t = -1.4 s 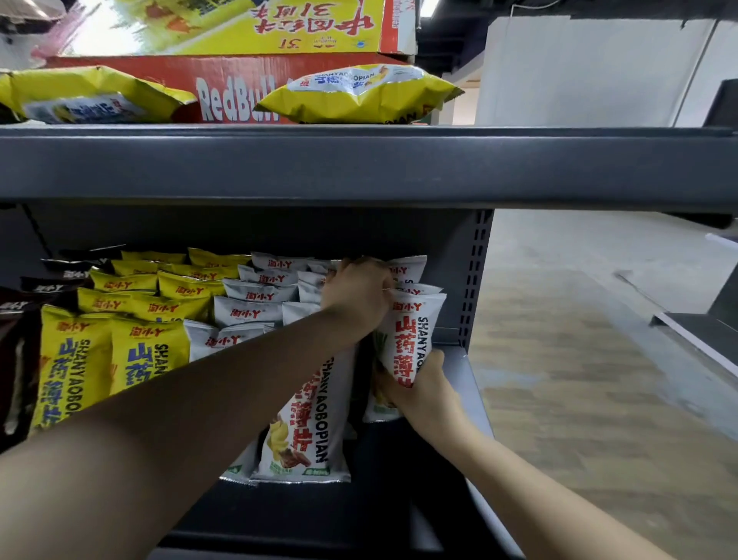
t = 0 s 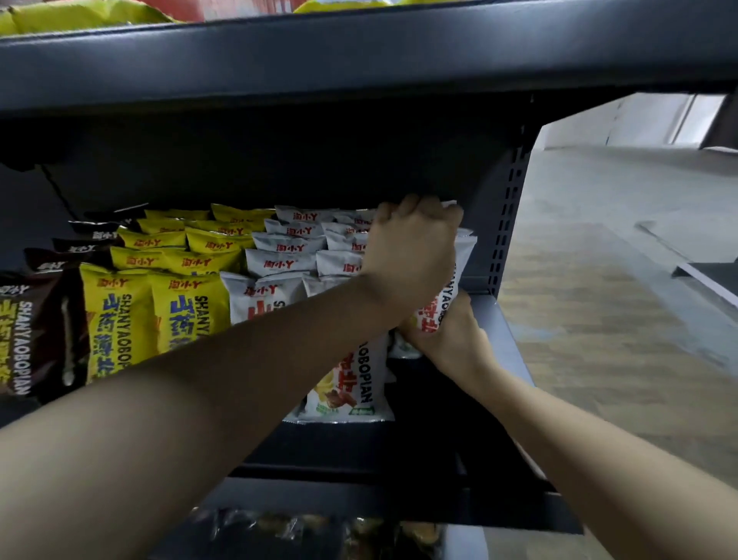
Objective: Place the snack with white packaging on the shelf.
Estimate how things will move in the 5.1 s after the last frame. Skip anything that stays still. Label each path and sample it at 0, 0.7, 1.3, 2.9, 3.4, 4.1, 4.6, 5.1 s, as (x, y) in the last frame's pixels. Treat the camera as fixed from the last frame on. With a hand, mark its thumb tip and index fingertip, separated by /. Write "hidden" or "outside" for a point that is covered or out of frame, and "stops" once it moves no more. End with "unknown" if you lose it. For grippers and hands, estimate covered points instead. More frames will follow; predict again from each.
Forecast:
white yam chip bag: (436, 300) (440, 269) stops
left hand: (429, 236)/(444, 221) (385, 429)/(411, 421) outside unknown
right hand: (395, 317)/(440, 298) (455, 338)/(469, 345) outside unknown

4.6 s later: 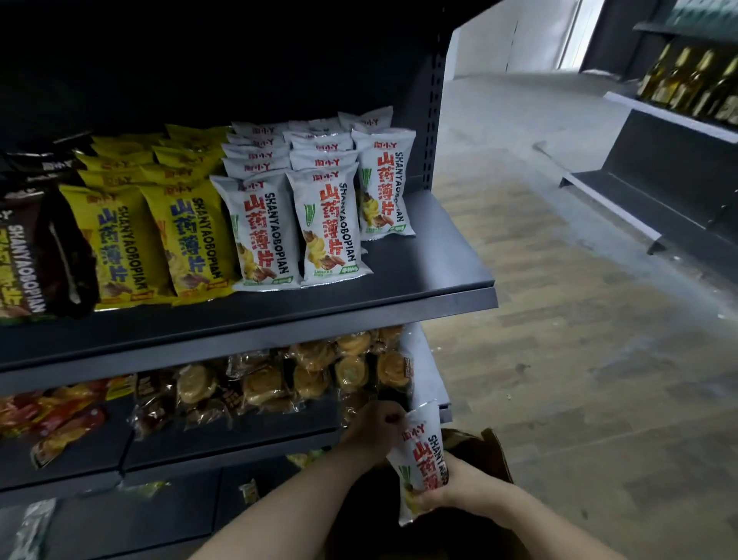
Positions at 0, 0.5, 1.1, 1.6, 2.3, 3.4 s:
white yam chip bag: (421, 462) (428, 392) (424, 268) (413, 176) (396, 196) (389, 194)
left hand: (403, 420)/(410, 430) (408, 340)/(415, 357) (381, 188)/(394, 200) (363, 130)/(376, 100) (391, 254)/(367, 207) (315, 258)/(343, 198)
right hand: (418, 509)/(414, 469) (417, 443)/(414, 418) (414, 303)/(409, 293) (403, 203)/(398, 190) (389, 211)/(385, 214) (388, 250)/(397, 179)

